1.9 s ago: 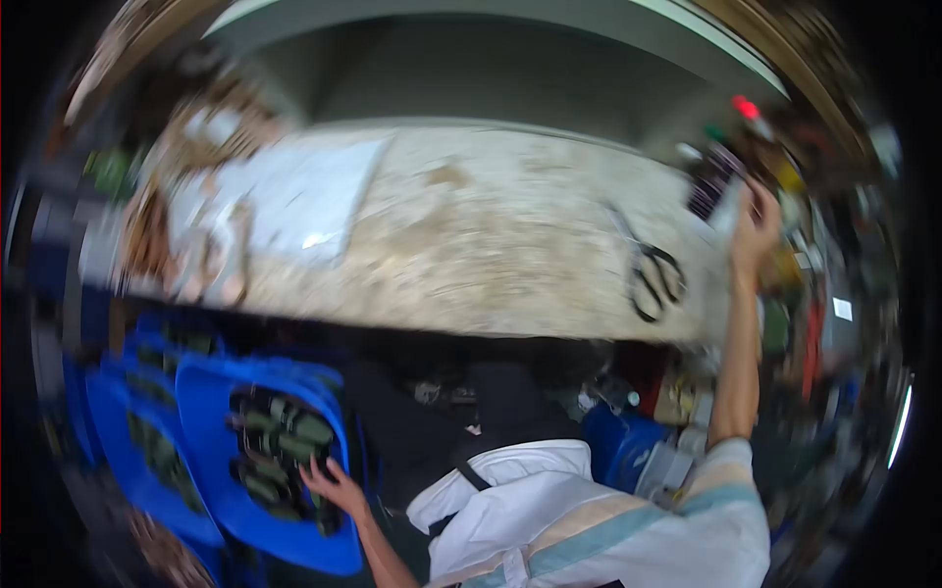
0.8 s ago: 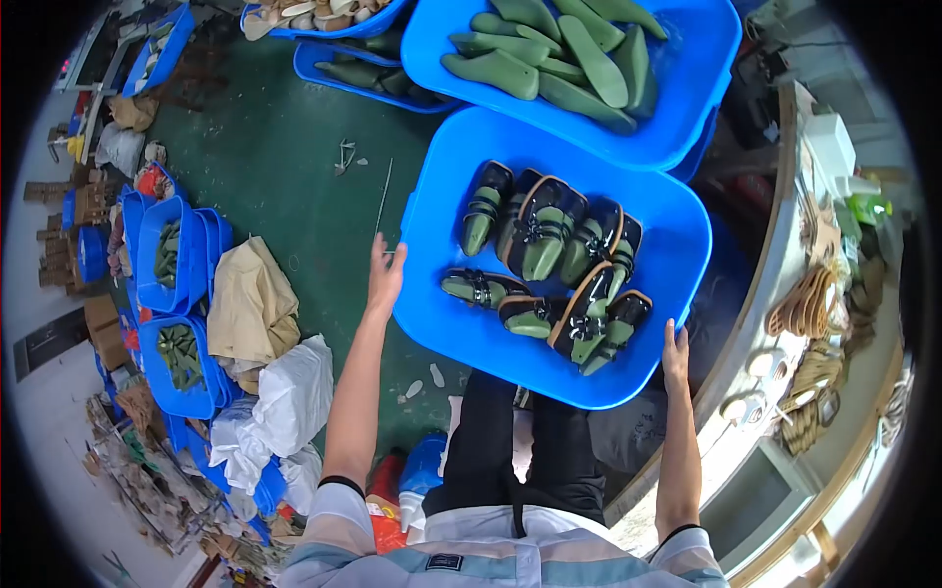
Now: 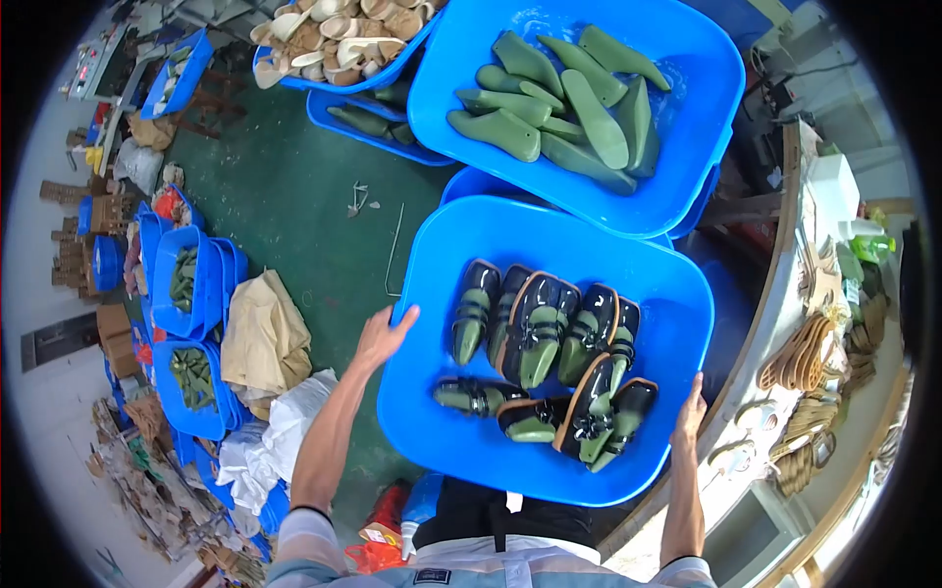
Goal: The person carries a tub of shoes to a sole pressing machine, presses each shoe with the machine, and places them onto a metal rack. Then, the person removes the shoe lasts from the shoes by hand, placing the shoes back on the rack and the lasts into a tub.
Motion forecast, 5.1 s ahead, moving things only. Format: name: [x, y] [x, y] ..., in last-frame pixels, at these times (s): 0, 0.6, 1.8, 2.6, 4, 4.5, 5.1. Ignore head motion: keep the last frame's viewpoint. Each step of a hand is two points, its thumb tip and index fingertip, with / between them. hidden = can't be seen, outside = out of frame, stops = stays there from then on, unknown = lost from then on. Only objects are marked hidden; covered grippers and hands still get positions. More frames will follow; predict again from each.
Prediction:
blue plastic tub: [545, 350] [279, 362] [120, 71] outside outside outside outside
left hand: [416, 309]/[405, 313] [242, 352]/[266, 351] [100, 160]/[114, 154] outside outside unknown
right hand: [700, 375]/[678, 388] [617, 378]/[595, 382] outside/[222, 9] outside outside outside outside

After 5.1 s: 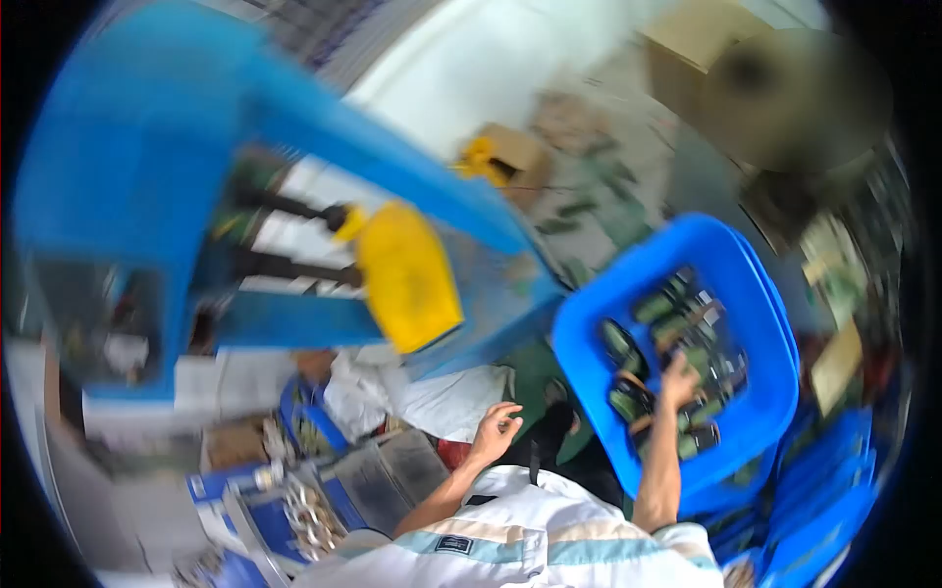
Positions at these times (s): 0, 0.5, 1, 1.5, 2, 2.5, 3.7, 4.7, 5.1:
black shoe on green last: [686, 345] [685, 361] [374, 380] [278, 336] [279, 339] [247, 361] [184, 425] [282, 538] [232, 577]
left hand: [519, 420]/[518, 406] [169, 386]/[131, 399] [166, 390]/[132, 388] [154, 388]/[132, 383] [137, 367]/[123, 372] [145, 386]/[127, 389] [205, 436]/[176, 440] [324, 512]/[329, 518] [241, 582]/[241, 576]
right hand: [682, 352]/[686, 366] [695, 384]/[700, 377] [449, 373]/[459, 358] [352, 307]/[364, 278] [371, 304]/[380, 275] [362, 302]/[368, 280] [385, 320]/[386, 284] [354, 521]/[319, 501] [370, 538]/[358, 528]

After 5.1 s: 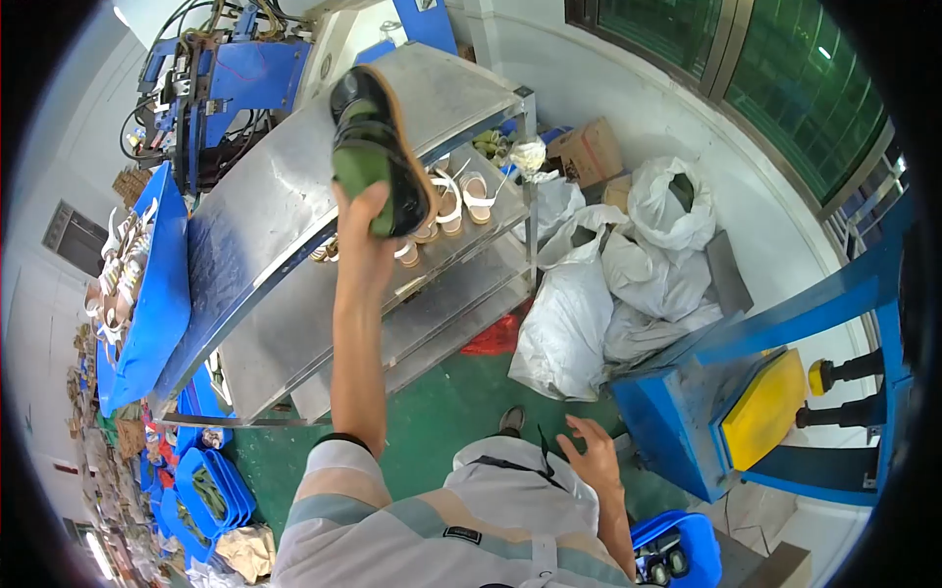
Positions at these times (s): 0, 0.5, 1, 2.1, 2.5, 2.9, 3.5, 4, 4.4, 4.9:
black shoe on green last: [375, 151] [325, 315] [317, 316] stops
black shoe on green last: hidden hidden outside [598, 584] [700, 565] [783, 427] [791, 405] stops
left hand: [383, 191]/[366, 158] [334, 317]/[325, 311] [328, 315]/[311, 308] [586, 442]/[584, 431] [572, 431]/[571, 424] [532, 409]/[530, 404] [529, 441]/[529, 440] [530, 429]/[528, 428] [521, 429]/[520, 428] [534, 457]/[535, 456]
right hand: [563, 439]/[572, 417] [583, 464]/[592, 451] [610, 561]/[612, 564] [586, 583]/[574, 583] [681, 584]/[690, 584] [770, 437]/[782, 446] [775, 417]/[789, 423] [775, 418]/[788, 423] [765, 458]/[773, 459] [759, 483]/[767, 480]

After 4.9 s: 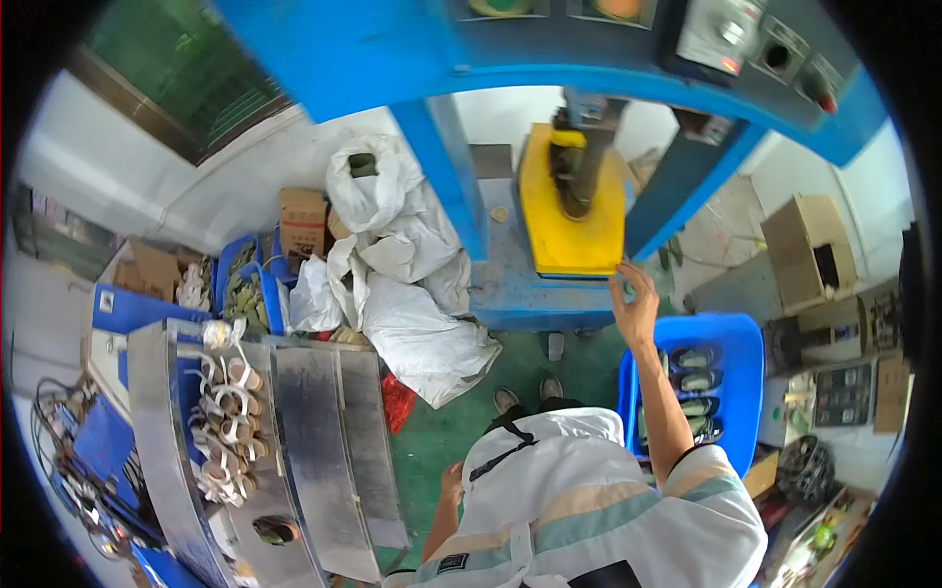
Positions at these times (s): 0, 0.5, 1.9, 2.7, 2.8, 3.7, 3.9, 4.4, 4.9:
black shoe on green last: [570, 176] [570, 176] [455, 375] [387, 484] [382, 490] [268, 518] [270, 510] stops
black shoe on green last: hidden [673, 467] [585, 195] [562, 195] [565, 185] [572, 175] stops
black shoe on green last: [649, 421] [649, 421] [649, 421] [649, 421] [649, 421] [649, 421] [649, 421] [649, 421] [651, 451]
left hand: [463, 460]/[466, 457] [474, 393]/[472, 390] [447, 406]/[448, 400] [389, 505]/[403, 499] [388, 510]/[400, 502] [269, 511]/[268, 531] [311, 485]/[291, 494] [414, 439]/[409, 430] [575, 240]/[549, 217]
right hand: [616, 278]/[622, 263] [650, 458]/[651, 470] [586, 216]/[604, 206] [558, 211]/[576, 190] [568, 204]/[585, 186] [613, 432]/[619, 426] [631, 475]/[634, 477] [652, 412]/[643, 415] [656, 457]/[647, 457]

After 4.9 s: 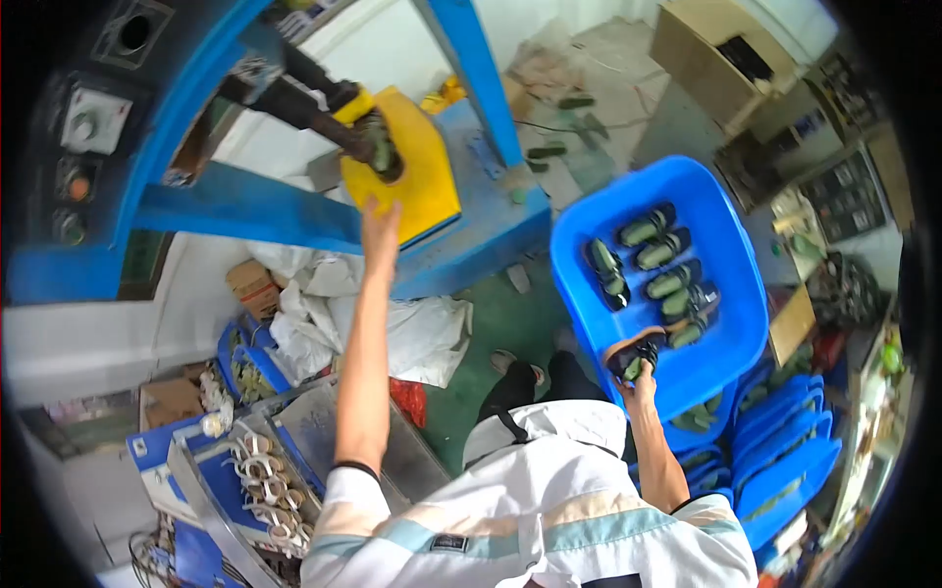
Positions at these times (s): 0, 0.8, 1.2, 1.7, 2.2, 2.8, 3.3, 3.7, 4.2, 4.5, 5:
black shoe on green last: [378, 144] [359, 362] [408, 475] [409, 458] [391, 490] [367, 581] stops
black shoe on green last: [636, 354] [404, 201] [359, 161] [375, 150] [381, 139] stops
black shoe on green last: [689, 301] [689, 301] [689, 301] [689, 301] [689, 301] [689, 301] [689, 301] [689, 301] [689, 301] [690, 299] [732, 323]
left hand: [395, 204]/[372, 195] [357, 395]/[373, 390] [411, 494]/[425, 488] [411, 478]/[424, 469] [405, 509]/[413, 498] [365, 581]/[377, 586] [465, 514]/[450, 516] [405, 470]/[406, 468] [433, 472]/[430, 466] [435, 481]/[433, 478] [396, 217]/[375, 213]
right hand: [643, 359]/[636, 361] [414, 217]/[426, 186] [359, 178]/[369, 155] [373, 181]/[387, 157] [413, 239]/[407, 216] [455, 347]/[456, 343] [575, 352]/[580, 351] [657, 366]/[664, 365] [658, 312]/[694, 302] [663, 302]/[697, 304] [741, 363]/[735, 351]

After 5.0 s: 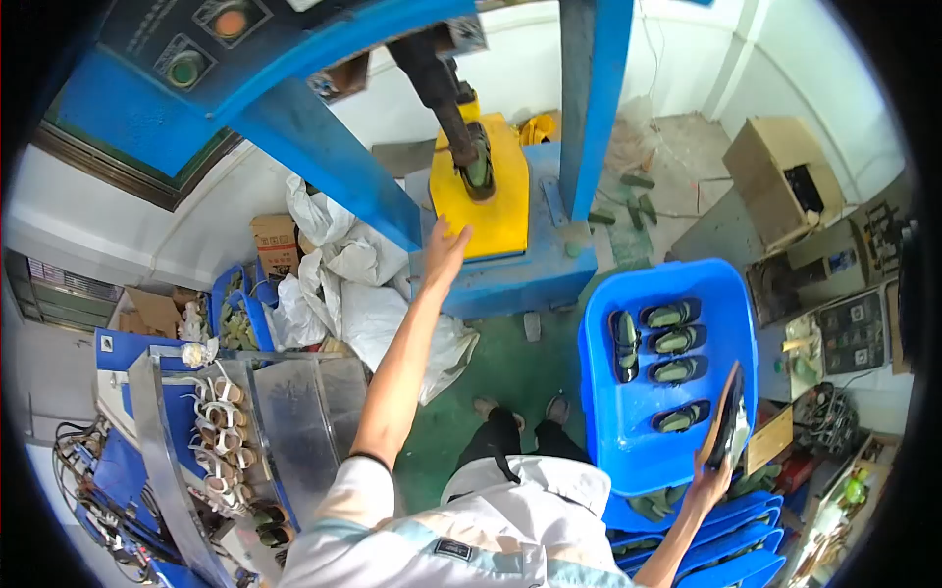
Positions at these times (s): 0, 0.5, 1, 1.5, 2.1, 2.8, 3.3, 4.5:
black shoe on green last: [475, 160] [442, 238] [373, 500] [422, 542] [320, 583] [301, 578] stops
black shoe on green last: [727, 419] [588, 315] [457, 163] [460, 165] [467, 163] stops
black shoe on green last: [624, 345] hidden hidden hidden hidden hidden [620, 344] [532, 335]
left hand: [470, 229]/[446, 217] [422, 263]/[439, 264] [376, 513]/[386, 508] [416, 550]/[422, 537] [331, 586]/[342, 581] [334, 571]/[327, 581] [374, 500]/[370, 494] [491, 305]/[501, 295]
right hand: [727, 455]/[724, 444] [591, 353]/[593, 341] [452, 184]/[468, 170] [458, 192]/[476, 176] [477, 237]/[488, 215] [573, 374]/[579, 369] [627, 339]/[645, 339] [530, 378]/[528, 367]

